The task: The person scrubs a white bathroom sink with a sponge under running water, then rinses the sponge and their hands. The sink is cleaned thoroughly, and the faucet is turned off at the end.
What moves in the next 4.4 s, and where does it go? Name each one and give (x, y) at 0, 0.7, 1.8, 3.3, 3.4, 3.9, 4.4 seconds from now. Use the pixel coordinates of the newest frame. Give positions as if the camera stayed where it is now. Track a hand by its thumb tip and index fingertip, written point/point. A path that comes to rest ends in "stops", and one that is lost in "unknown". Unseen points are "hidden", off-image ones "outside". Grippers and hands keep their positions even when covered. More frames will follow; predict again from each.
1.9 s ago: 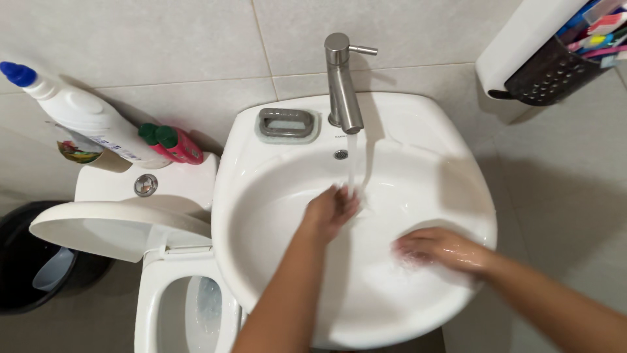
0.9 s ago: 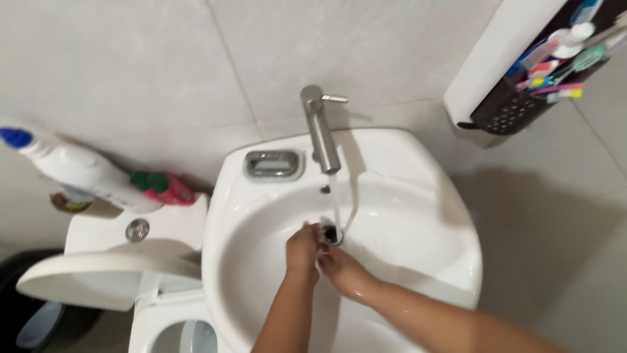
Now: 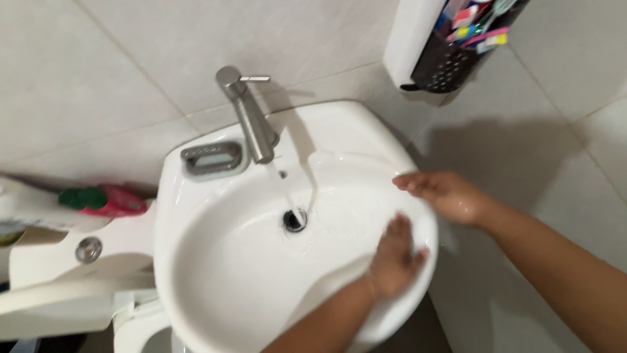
gray-handled scrub sponge: (213, 159) (213, 159) (207, 148) (279, 211) (283, 207) (308, 198) (282, 207)
left hand: (427, 249)/(405, 215) (228, 286)/(224, 268) (235, 155)/(214, 127) (265, 203)/(283, 202) (262, 210)/(278, 203) (303, 211)/(312, 211) (251, 237)/(254, 231)
right hand: (412, 190)/(399, 182) (280, 251)/(283, 218) (296, 187)/(286, 183) (303, 209)/(289, 206) (309, 240)/(291, 223) (309, 227)/(312, 211) (289, 208)/(292, 219)

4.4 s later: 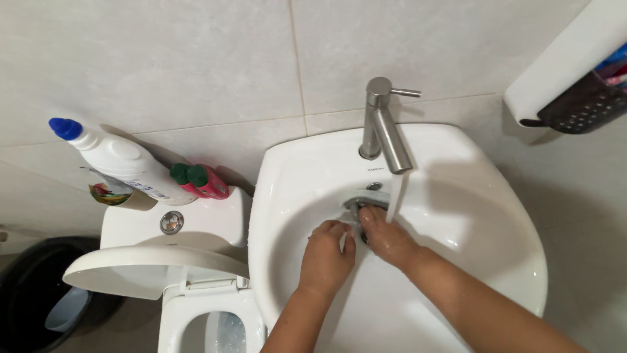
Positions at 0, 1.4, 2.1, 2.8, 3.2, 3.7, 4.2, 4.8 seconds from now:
gray-handled scrub sponge: (365, 210) (314, 168) (416, 163) (402, 140) (435, 144) (388, 139) (293, 170) (331, 170)
left hand: (350, 235)/(349, 230) (276, 228)/(268, 206) (363, 232)/(369, 215) (426, 141)/(432, 125) (465, 131)/(458, 129) (425, 137)/(425, 128) (311, 159)/(302, 157) (364, 208)/(361, 203)
right hand: (371, 212)/(370, 223) (308, 149)/(320, 149) (407, 164)/(411, 134) (511, 183)/(508, 171) (535, 198)/(529, 191) (531, 198)/(524, 187) (455, 209)/(447, 200) (400, 181)/(383, 180)

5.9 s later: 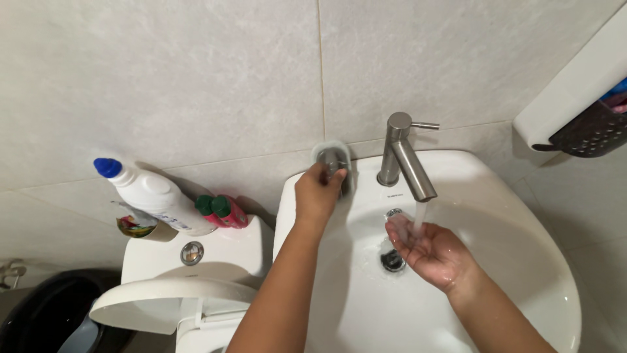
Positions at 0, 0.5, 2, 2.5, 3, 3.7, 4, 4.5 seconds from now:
gray-handled scrub sponge: (332, 168) (305, 180) (345, 182) (345, 182) (345, 182) (345, 182) (345, 182) (356, 180)
left hand: (344, 171)/(330, 174) (310, 179)/(301, 178) (410, 219)/(416, 222) (333, 272)/(336, 264) outside/(370, 339) (410, 250)/(401, 240) (510, 316)/(491, 283) (355, 178)/(343, 169)
right hand: (418, 224)/(400, 217) (387, 199)/(375, 194) (437, 219)/(419, 217) (404, 210)/(397, 208) (414, 341)/(393, 323) (399, 209)/(399, 223) (404, 210)/(395, 214) (412, 232)/(400, 233)

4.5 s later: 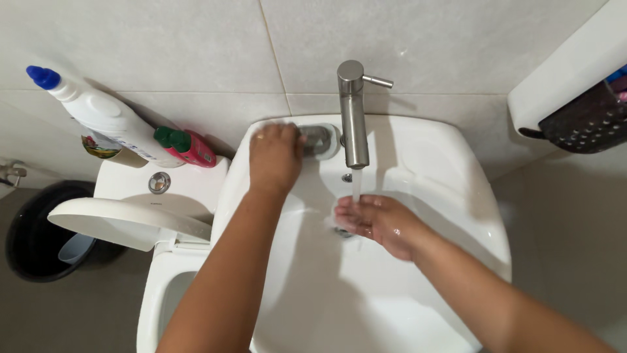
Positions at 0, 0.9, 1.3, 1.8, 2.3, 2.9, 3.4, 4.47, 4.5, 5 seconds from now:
gray-handled scrub sponge: (310, 141) (284, 257) (434, 245) (425, 293) (412, 234) (371, 240) (398, 214) (422, 240) (422, 242) (377, 275)
left hand: (303, 138)/(291, 126) (353, 199)/(352, 202) (341, 225)/(342, 218) (345, 230)/(348, 220) (342, 217)/(347, 202) (343, 207)/(347, 202) (352, 213)/(350, 218) (349, 213)/(334, 226) (349, 214)/(333, 226) (348, 209)/(336, 219)
right hand: (354, 205)/(345, 205) (278, 279)/(286, 250) (422, 268)/(418, 231) (411, 296)/(423, 263) (397, 245)/(414, 223) (363, 244)/(368, 226) (391, 226)/(383, 209) (403, 258)/(419, 251) (404, 255)/(421, 248) (368, 277)/(387, 255)

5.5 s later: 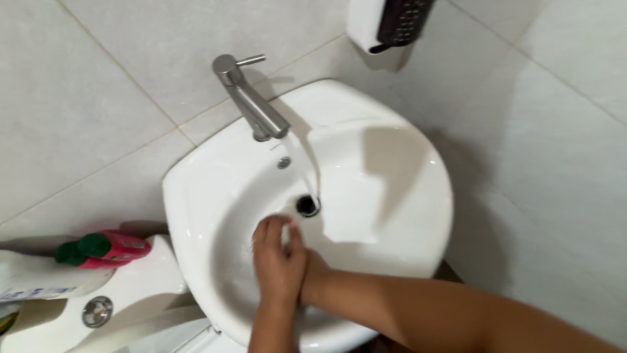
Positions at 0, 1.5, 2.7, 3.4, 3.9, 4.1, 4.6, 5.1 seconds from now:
gray-handled scrub sponge: hidden outside (355, 184) (241, 241) (224, 154) (198, 195) (213, 164) (206, 151)
left hand: (293, 227)/(289, 222) outside (278, 300)/(257, 275) (255, 300)/(206, 266) (265, 292)/(217, 261) (264, 292)/(217, 259) (263, 294)/(216, 262) (259, 190)/(230, 167)
right hand: (283, 283)/(281, 272) outside (348, 204)/(347, 186) (243, 261)/(221, 234) (222, 160)/(214, 154) (200, 187)/(189, 191) (210, 168)/(187, 149) (309, 167)/(307, 176)

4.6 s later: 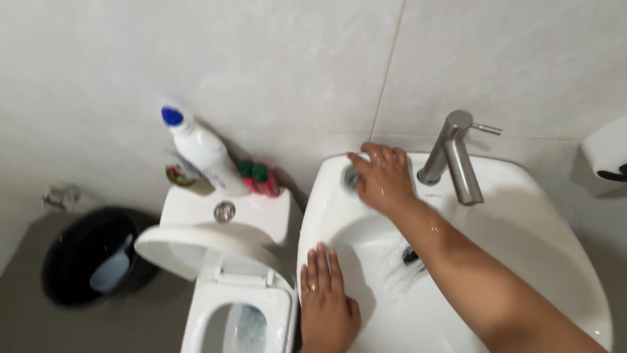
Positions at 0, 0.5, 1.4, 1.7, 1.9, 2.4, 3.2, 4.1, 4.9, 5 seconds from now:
left hand: (344, 301)/(327, 253) (387, 220)/(377, 189) (399, 221)/(413, 229) (438, 241)/(429, 230) (430, 231)/(436, 236) (446, 200)/(446, 212) (339, 269)/(342, 257) (428, 208)/(441, 215) (407, 223)/(418, 227) (410, 218)/(424, 223)
right hand: (361, 179)/(354, 155) (436, 225)/(427, 230) (417, 206)/(416, 222) (421, 226)/(411, 219) (418, 254)/(424, 241) (474, 255)/(464, 253) (400, 234)/(388, 240) outside/(438, 332) outside/(370, 332) outside/(433, 334)

